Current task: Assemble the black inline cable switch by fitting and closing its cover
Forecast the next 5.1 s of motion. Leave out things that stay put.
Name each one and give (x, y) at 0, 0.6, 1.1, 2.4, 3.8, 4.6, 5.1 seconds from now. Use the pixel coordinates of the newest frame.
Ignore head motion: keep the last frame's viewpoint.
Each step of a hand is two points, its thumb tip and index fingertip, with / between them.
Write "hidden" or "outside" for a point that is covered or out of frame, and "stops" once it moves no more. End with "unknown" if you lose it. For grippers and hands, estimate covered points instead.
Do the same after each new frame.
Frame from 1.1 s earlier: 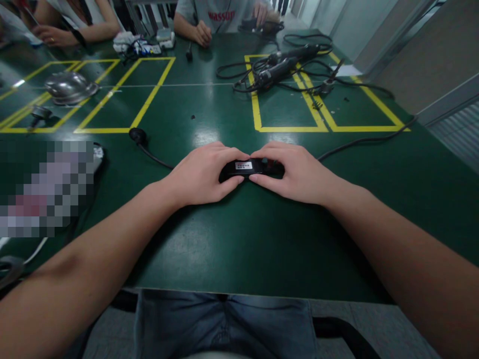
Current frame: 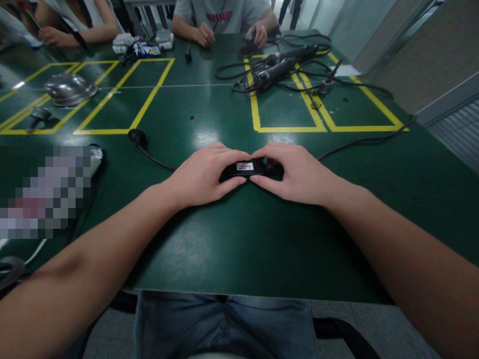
black switch cover with white label: (246, 167) (246, 166) (246, 166) (245, 166) (246, 165) (251, 167) (228, 145)
left hand: (242, 179)/(250, 162) (243, 179)/(251, 163) (243, 178)/(252, 162) (242, 178)/(249, 162) (244, 179)/(248, 162) (247, 181)/(252, 167) (224, 156)/(222, 148)
right hand: (250, 178)/(246, 166) (250, 178)/(247, 166) (250, 177)/(247, 168) (249, 178)/(245, 166) (255, 184)/(251, 166) (250, 181)/(251, 169) (251, 175)/(253, 151)

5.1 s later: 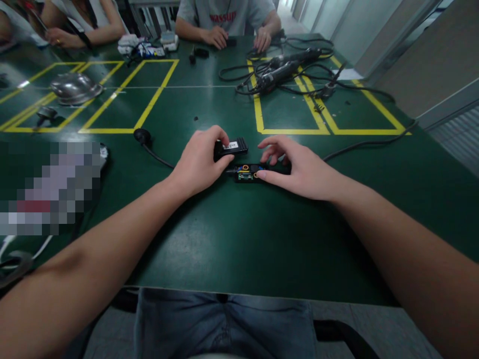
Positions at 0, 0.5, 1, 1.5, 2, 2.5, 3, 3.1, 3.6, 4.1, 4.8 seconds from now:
black switch cover with white label: (231, 147) (231, 149) (238, 149) (238, 149) (238, 149) (238, 149) (238, 149) (238, 149) (230, 151) (251, 156) (253, 166)
left hand: (227, 157)/(225, 149) (225, 155)/(228, 155) (233, 172)/(231, 173) (231, 173)/(233, 174) (234, 169)/(234, 168) (231, 173)/(231, 175) (235, 170)/(231, 176) (239, 167)/(234, 173) (228, 156)/(234, 151) (247, 165)/(251, 155) (250, 175)/(254, 167)
right hand: (254, 176)/(256, 152) (257, 172)/(267, 168) (268, 177)/(273, 171) (267, 176)/(272, 170) (268, 170)/(272, 167) (266, 175)/(270, 173) (265, 171)/(269, 175) (265, 172)/(269, 173) (263, 174)/(267, 171) (264, 172)/(265, 145) (256, 178)/(254, 169)

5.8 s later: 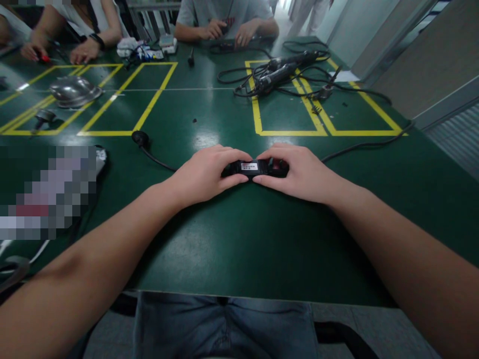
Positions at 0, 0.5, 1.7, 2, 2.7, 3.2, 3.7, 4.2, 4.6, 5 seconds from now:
black switch cover with white label: (250, 167) (250, 167) (250, 167) (248, 161) (237, 151) (237, 151) (237, 151) (237, 151) (237, 151) (226, 152)
left hand: (244, 178)/(249, 165) (245, 179)/(250, 165) (245, 179)/(249, 164) (247, 166)/(248, 150) (236, 177)/(234, 178) (236, 173)/(232, 175) (232, 169)/(233, 170) (231, 173)/(228, 180) (235, 163)/(239, 161) (224, 159)/(234, 151)
right hand: (252, 180)/(252, 170) (251, 181)/(252, 169) (252, 180)/(256, 171) (249, 183)/(253, 142) (263, 181)/(263, 172) (261, 176)/(267, 175) (266, 173)/(267, 170) (263, 175)/(267, 178) (263, 176)/(268, 177) (263, 176)/(267, 172)

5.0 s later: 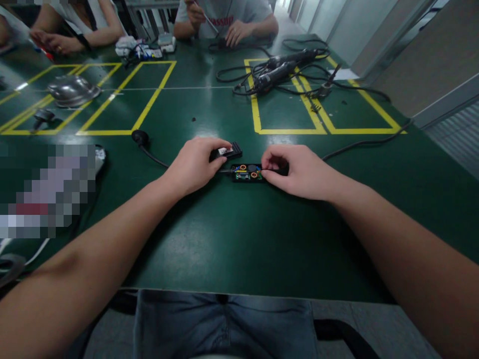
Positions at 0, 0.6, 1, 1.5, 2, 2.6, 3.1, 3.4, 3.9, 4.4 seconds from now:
black switch cover with white label: (226, 152) (250, 166) (249, 169) (250, 169) (252, 170) (251, 169) (233, 150) stops
left hand: (224, 159)/(234, 150) (245, 178)/(256, 168) (243, 182)/(253, 168) (244, 181)/(253, 166) (246, 181)/(257, 170) (244, 181)/(253, 173) (228, 159)/(230, 151) (227, 154)/(226, 154) (232, 173)/(227, 173) (228, 170)/(224, 175)
right hand: (263, 176)/(266, 172) (256, 180)/(256, 169) (255, 185)/(256, 171) (255, 182)/(256, 171) (257, 184)/(260, 172) (251, 184)/(256, 172) (257, 174)/(264, 161) (259, 172)/(266, 171) (258, 172)/(264, 172) (260, 170)/(261, 173)

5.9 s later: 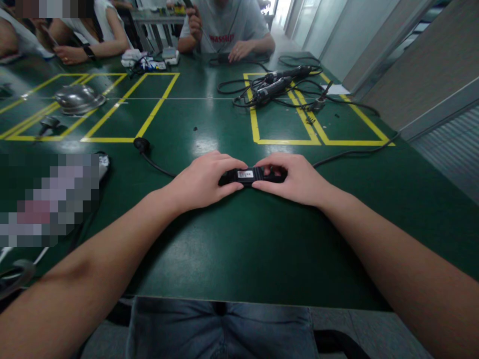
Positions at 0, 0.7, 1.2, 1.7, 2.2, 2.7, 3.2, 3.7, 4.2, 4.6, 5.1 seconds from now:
black switch cover with white label: (245, 175) (247, 174) (247, 168) (224, 155) (229, 154) (229, 154) (229, 154) (227, 155) (227, 153) (243, 171) (244, 173)
left hand: (240, 185)/(246, 173) (242, 187)/(245, 175) (243, 176)/(247, 161) (217, 162)/(218, 155) (231, 178)/(229, 180) (228, 177)/(227, 179) (227, 175)/(226, 182) (228, 162)/(233, 163) (224, 161)/(233, 154) (237, 181)/(248, 174) (244, 182)/(251, 174)
right hand: (250, 185)/(251, 175) (251, 186)/(251, 177) (252, 183)/(257, 157) (259, 180)/(263, 176) (259, 179)/(262, 179) (259, 177)/(262, 177) (256, 177)/(261, 179) (255, 177)/(259, 180) (256, 175)/(255, 147) (252, 183)/(251, 174) (251, 183)/(249, 173)

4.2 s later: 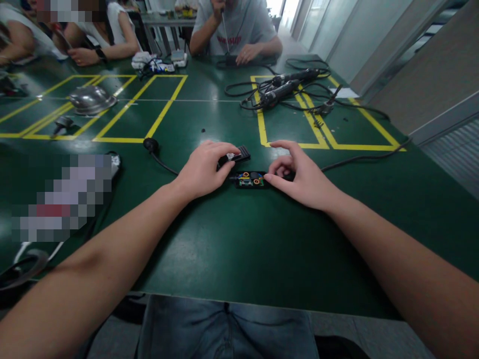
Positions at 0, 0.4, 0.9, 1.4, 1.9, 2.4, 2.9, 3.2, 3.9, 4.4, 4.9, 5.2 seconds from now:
black switch cover with white label: (234, 155) (250, 174) (252, 175) (253, 176) (253, 176) (253, 175) (253, 174) (253, 174) (238, 156) (237, 159) stops
left hand: (231, 163)/(240, 156) (244, 183)/(255, 176) (251, 184)/(258, 176) (252, 186)/(262, 177) (251, 183)/(262, 175) (249, 185)/(256, 167) (251, 184)/(255, 170) (249, 184)/(255, 170) (234, 162)/(236, 149) (234, 163)/(235, 158) (235, 161)/(238, 155) (240, 169)/(241, 164)
right hand: (262, 178)/(262, 150) (258, 185)/(257, 176) (258, 185)/(255, 175) (261, 184)/(261, 176) (259, 185)/(259, 177) (258, 185)/(261, 177) (258, 183)/(261, 176) (258, 182)/(260, 177) (258, 181)/(261, 156) (257, 181)/(261, 163) (259, 184)/(265, 171) (258, 184)/(265, 174)

